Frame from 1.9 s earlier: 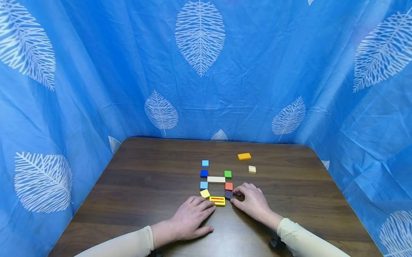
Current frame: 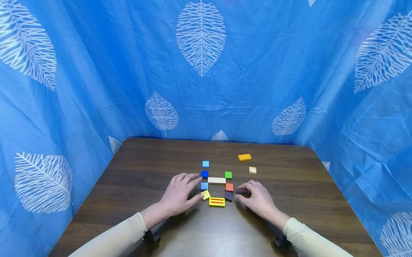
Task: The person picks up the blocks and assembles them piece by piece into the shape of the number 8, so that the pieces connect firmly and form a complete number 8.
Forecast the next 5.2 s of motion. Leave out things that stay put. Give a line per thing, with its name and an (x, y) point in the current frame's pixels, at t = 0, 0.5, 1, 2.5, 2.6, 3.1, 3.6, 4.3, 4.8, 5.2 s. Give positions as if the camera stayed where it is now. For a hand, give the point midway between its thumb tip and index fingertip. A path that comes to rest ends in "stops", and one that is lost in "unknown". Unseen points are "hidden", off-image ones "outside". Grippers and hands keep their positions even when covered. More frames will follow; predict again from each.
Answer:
small natural wood square block: (252, 170) (252, 170) (252, 170) (252, 170) (252, 170) (252, 170) (252, 170) (246, 170) (234, 167) (229, 167)
left hand: (204, 188) (196, 171) (197, 170) (203, 174) stops
right hand: (238, 194) (247, 178) (257, 170) (258, 171) (258, 171) (258, 172) (257, 171) (251, 171) (239, 168) (233, 168)

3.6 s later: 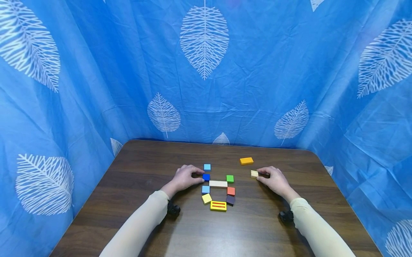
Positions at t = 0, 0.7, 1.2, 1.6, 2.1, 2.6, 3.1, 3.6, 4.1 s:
small natural wood square block: (254, 173) (249, 174) (236, 170) (231, 170) stops
right hand: (259, 175) (253, 175) (240, 171) (235, 171) stops

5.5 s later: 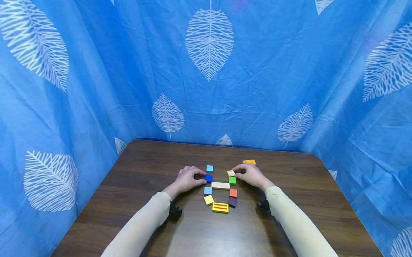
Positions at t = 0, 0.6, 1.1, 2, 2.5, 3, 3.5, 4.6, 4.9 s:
left hand: (207, 179) (207, 179) (207, 179) (207, 179) (203, 175) (202, 170) (208, 168) stops

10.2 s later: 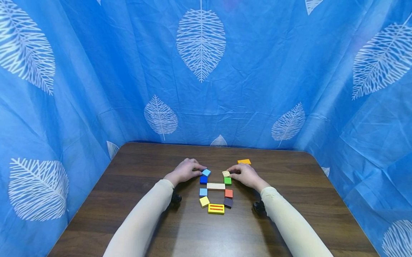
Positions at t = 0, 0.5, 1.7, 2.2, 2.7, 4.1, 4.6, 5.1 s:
right hand: (230, 174) (230, 174) (230, 174) (230, 174) (230, 174) (251, 162) stops

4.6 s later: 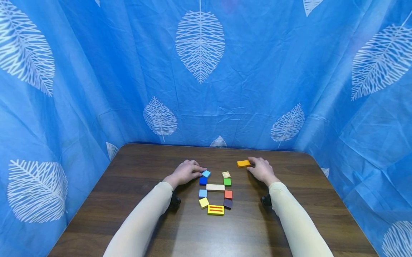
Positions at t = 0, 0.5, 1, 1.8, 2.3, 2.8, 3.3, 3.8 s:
orange rectangular block: (243, 163) (242, 163) (242, 162) (241, 162) (237, 163) (222, 164) (216, 167) (216, 167)
right hand: (250, 163) (250, 166) (250, 166) (249, 165) (245, 165) (230, 166) (223, 168) (222, 167)

